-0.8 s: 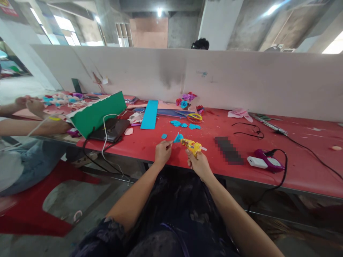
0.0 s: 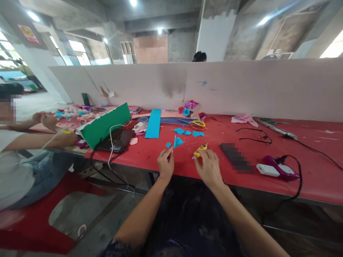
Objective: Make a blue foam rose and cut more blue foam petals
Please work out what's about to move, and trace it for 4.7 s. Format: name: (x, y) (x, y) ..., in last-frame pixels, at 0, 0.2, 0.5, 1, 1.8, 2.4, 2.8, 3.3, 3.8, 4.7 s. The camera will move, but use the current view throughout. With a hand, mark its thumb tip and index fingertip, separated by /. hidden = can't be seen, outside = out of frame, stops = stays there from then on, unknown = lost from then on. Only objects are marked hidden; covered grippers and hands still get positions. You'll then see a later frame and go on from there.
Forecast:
blue foam rose: (178, 142) (183, 141) (185, 143) (190, 146) (186, 149) (186, 151) (187, 151) (191, 153) (195, 152) (198, 154)
yellow hot glue gun: (201, 151) (208, 157) stops
left hand: (172, 151)/(175, 146) (176, 153)/(178, 148) (183, 158)/(184, 154) (182, 156)/(181, 156) (186, 155)/(184, 158) (161, 151)/(167, 154) (171, 146)/(179, 155) (169, 153)/(177, 159) (200, 188)/(203, 174) (211, 194)/(205, 167)
right hand: (195, 157)/(195, 151) (177, 165)/(178, 161) (183, 153)/(183, 152) (190, 157)/(188, 159) (189, 162)/(187, 167) (189, 163)/(189, 169) (190, 164)/(189, 166) (192, 166)/(190, 166) (195, 166)/(192, 166) (200, 167)/(196, 166)

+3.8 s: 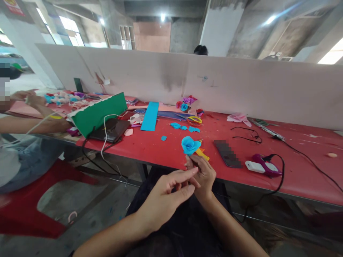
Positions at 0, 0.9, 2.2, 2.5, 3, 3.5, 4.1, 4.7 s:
blue foam rose: (190, 146) (193, 148) (194, 144) (188, 143) (205, 143) (189, 153) (184, 152) (181, 158)
left hand: (192, 179)/(196, 166) (202, 185)/(199, 161) unknown
right hand: (189, 160)/(186, 159) (194, 161)/(190, 160) (188, 155)/(189, 156) (182, 155)/(184, 157) (197, 152)/(198, 153) (186, 161)/(184, 160) (183, 163)/(182, 165) (182, 167)/(178, 167)

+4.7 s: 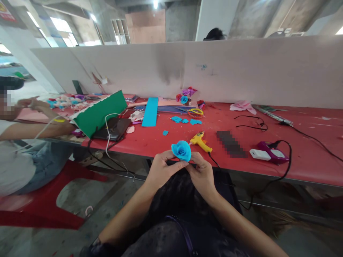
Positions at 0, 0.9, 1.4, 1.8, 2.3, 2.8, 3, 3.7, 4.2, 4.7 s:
blue foam rose: (182, 151) (178, 158) (180, 162) (177, 161) (176, 161) (182, 166) (183, 168) (184, 171) (182, 167) (181, 167)
left hand: (188, 163)/(188, 157) (177, 159)/(179, 161) (176, 160)/(178, 166) (175, 161)/(178, 163) (175, 162)/(177, 165) (180, 165)/(183, 168) (181, 165)/(184, 169) (183, 168)/(186, 173) (180, 165)/(184, 165) (180, 166)/(182, 166)
right hand: (183, 159)/(180, 159) (191, 156)/(189, 158) (187, 156)/(184, 161) (190, 157)/(189, 149) (192, 157)/(189, 152) (189, 156)/(190, 162) (189, 156)/(187, 159) (187, 154)/(188, 166) (188, 159)/(189, 162) (191, 162)/(192, 166)

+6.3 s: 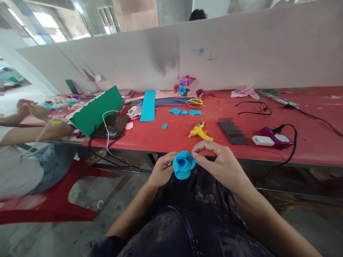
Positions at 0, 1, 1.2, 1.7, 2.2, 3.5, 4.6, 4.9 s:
blue foam rose: (183, 164) (182, 159) (182, 160) (181, 159) (185, 148) (179, 123) stops
yellow hot glue gun: (199, 131) (199, 131) (199, 131) (199, 131) (199, 131) (199, 131) (204, 130) (207, 132)
left hand: (185, 163)/(185, 168) (181, 162)/(183, 165) (179, 163)/(183, 164) (177, 162)/(181, 157) (182, 151)/(186, 148) (179, 125)/(181, 123) stops
right hand: (194, 153)/(193, 155) (193, 150)/(191, 155) (191, 150)/(190, 155) (192, 154)/(190, 157) (195, 140)/(191, 144) (193, 121)/(188, 124) (200, 134)/(197, 130) (178, 127)/(177, 126)

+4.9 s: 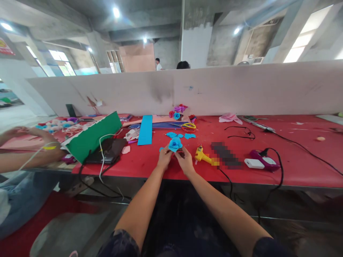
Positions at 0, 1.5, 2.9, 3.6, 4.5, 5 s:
blue foam rose: (175, 145) (176, 152) (175, 153) (175, 152) (174, 152) (179, 146)
left hand: (176, 147)/(178, 147) (172, 146)/(172, 146) (171, 150)/(169, 154) (169, 152)/(169, 156) (169, 151)/(167, 151) (170, 154)/(170, 152)
right hand: (176, 151)/(175, 150) (178, 154)/(174, 154) stops

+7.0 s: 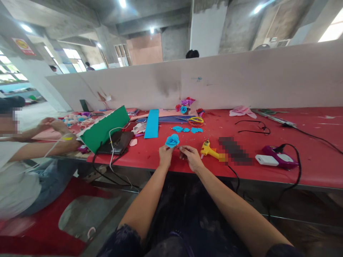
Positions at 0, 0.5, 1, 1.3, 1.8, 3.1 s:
blue foam rose: (172, 141) (173, 142) (175, 145) (180, 148) (181, 149) (183, 147)
left hand: (177, 144)/(177, 145) (175, 146)/(173, 151) (178, 148)/(176, 150) (178, 150)/(179, 149) (178, 151)/(181, 149) (181, 149)/(182, 151)
right hand: (179, 147)/(179, 149) (176, 148)/(177, 152) (186, 146)/(184, 150) (189, 141)/(186, 146) (187, 140)/(186, 144) (187, 138)/(188, 136)

